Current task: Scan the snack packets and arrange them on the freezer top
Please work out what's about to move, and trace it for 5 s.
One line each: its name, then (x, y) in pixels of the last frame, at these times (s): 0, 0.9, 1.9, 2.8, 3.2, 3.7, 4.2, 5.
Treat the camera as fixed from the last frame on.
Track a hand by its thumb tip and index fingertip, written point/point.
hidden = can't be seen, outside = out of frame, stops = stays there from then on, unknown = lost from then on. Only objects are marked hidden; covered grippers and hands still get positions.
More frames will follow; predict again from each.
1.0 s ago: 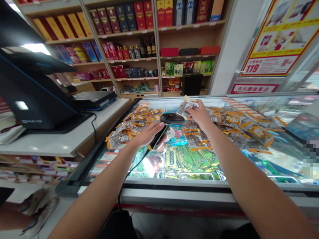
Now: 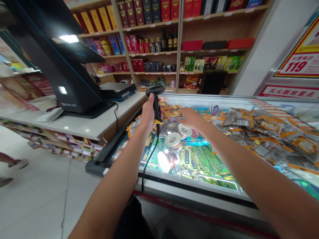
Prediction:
black handheld barcode scanner: (156, 100) (192, 121) (153, 99) (149, 101) (157, 104) (191, 121) (188, 119) (160, 107)
orange-edged snack packet: (174, 114) (213, 104) (219, 133) hidden hidden hidden hidden hidden
orange-edged snack packet: hidden hidden hidden (164, 126) (181, 130) (212, 114) (211, 120) hidden
left hand: (151, 91)/(160, 102) (194, 118)/(192, 129) (148, 88)/(158, 101) (145, 91)/(155, 99) (156, 93)/(163, 106) (192, 117)/(191, 128) (188, 114)/(186, 126) (160, 97)/(165, 109)
right hand: (179, 119)/(179, 112) (217, 104)/(211, 107) (219, 123)/(219, 124) (159, 130)/(172, 118) (185, 129)/(188, 119) (215, 117)/(218, 109) (219, 119)/(218, 109) (180, 121)/(186, 119)

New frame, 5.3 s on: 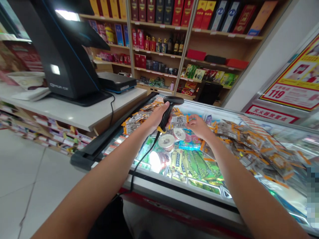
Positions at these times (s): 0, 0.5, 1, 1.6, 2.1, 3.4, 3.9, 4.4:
black handheld barcode scanner: (168, 110) (184, 122) (181, 121) (168, 111) (170, 112) (159, 103) (157, 106) (162, 107)
orange-edged snack packet: (179, 121) (198, 130) (203, 126) hidden hidden hidden hidden hidden
orange-edged snack packet: hidden hidden hidden (183, 118) (187, 113) hidden hidden hidden
left hand: (171, 100)/(171, 113) (187, 118)/(184, 129) (184, 115)/(181, 126) (169, 101)/(170, 115) (172, 101)/(173, 114) (158, 91)/(164, 103) (157, 94)/(160, 107) (164, 99)/(165, 111)
right hand: (186, 124)/(187, 119) (204, 122)/(200, 120) (214, 120)/(208, 118) (189, 122)/(184, 117) (191, 111)/(190, 115) (218, 119)/(224, 113) (167, 113)/(170, 108) (180, 127)/(182, 124)

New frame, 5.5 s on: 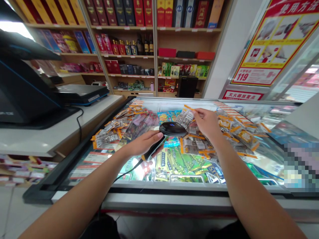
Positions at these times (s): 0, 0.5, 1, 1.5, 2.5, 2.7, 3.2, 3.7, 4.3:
black handheld barcode scanner: (165, 135) (139, 113) (96, 104) (92, 104) (148, 123) (147, 123) (148, 124) (147, 122) (107, 102)
orange-edged snack packet: (185, 118) (209, 123) hidden hidden hidden hidden hidden hidden hidden
orange-edged snack packet: hidden hidden hidden (119, 142) (176, 114) (175, 114) (175, 114) (176, 114) hidden
left hand: (164, 134)/(161, 146) (135, 106)/(145, 118) (81, 89)/(104, 102) (77, 91)/(101, 100) (145, 117)/(153, 129) (145, 117)/(155, 127) (145, 117)/(155, 129) (144, 117)/(153, 128) (92, 92)/(118, 103)
right hand: (192, 111)/(189, 116) (215, 111)/(213, 111) (123, 139)/(123, 131) (117, 151)/(121, 143) (170, 116)/(175, 114) (170, 116)/(175, 114) (171, 117)/(174, 114) (172, 115)/(176, 113) (196, 115)/(205, 109)

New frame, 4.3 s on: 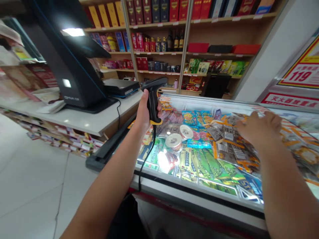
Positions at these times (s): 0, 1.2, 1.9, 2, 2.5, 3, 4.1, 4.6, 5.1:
black handheld barcode scanner: (153, 96) (140, 96) (189, 124) (190, 125) (183, 116) (149, 98) (149, 102) (179, 113) (176, 111)
orange-edged snack packet: hidden (164, 139) (217, 106) (218, 107) (231, 108) hidden hidden hidden hidden
orange-edged snack packet: hidden hidden hidden hidden hidden hidden (173, 120) (202, 107) (206, 103)
left hand: (144, 85)/(161, 98) (132, 86)/(145, 96) (192, 121)/(184, 135) (193, 122)/(186, 135) (183, 110)/(184, 123) (143, 86)/(156, 98) (147, 91)/(153, 102) (177, 106)/(184, 119) (173, 102)/(180, 116)
right hand: (235, 119)/(248, 113) (165, 149)/(168, 138) (213, 111)/(213, 109) (213, 111)/(214, 109) (236, 109)/(239, 103) (222, 111)/(228, 102) (174, 121)/(178, 121) (207, 114)/(210, 114) (216, 107)/(214, 110)

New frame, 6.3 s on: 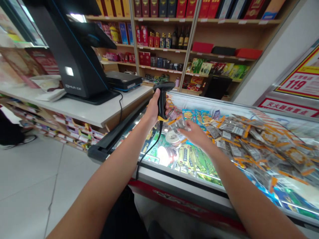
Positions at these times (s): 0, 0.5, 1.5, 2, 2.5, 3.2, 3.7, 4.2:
black handheld barcode scanner: (162, 98) (190, 115) (142, 88) (146, 91) (151, 94) (196, 117) (191, 112) (160, 96)
orange-edged snack packet: (178, 126) (214, 113) hidden hidden hidden hidden hidden hidden
orange-edged snack packet: hidden hidden hidden hidden hidden (221, 117) (243, 115) hidden
left hand: (157, 85)/(169, 98) (192, 107)/(192, 121) (135, 78)/(146, 90) (139, 79)/(151, 89) (147, 82)/(155, 94) (195, 116)/(191, 127) (191, 107)/(193, 119) (154, 84)/(166, 97)
right hand: (178, 129)/(181, 128) (206, 113)/(211, 113) (224, 110)/(232, 101) (152, 113)/(156, 109) (155, 116)/(158, 107) (216, 120)/(232, 101) (243, 113)/(271, 94) (261, 114)/(270, 113)

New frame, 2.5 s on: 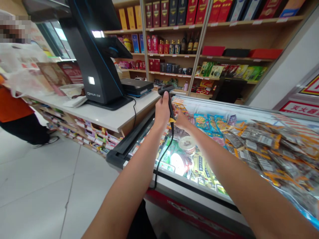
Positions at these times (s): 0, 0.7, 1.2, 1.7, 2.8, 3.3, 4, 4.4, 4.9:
black handheld barcode scanner: (169, 100) (220, 125) (215, 119) (178, 101) (177, 106) (214, 128) (213, 123) (191, 109) (163, 103)
orange-edged snack packet: hidden (245, 124) (274, 122) hidden hidden hidden hidden hidden hidden
orange-edged snack packet: hidden hidden hidden hidden (196, 104) (246, 112) (255, 112) (288, 135) hidden
left hand: (166, 88)/(173, 99) (221, 125)/(213, 135) (216, 115)/(216, 126) (172, 91)/(184, 102) (175, 96)/(181, 107) (215, 120)/(218, 135) (213, 115)/(219, 129) (189, 98)/(195, 112) (159, 94)/(166, 103)
right hand: (170, 121)/(171, 112) (239, 127)/(259, 106) (275, 120)/(313, 98) (297, 121)/(308, 120) (198, 102)/(193, 104) (250, 116)/(242, 108) (261, 114)/(255, 110) (293, 136)/(302, 137) (186, 119)/(185, 117)

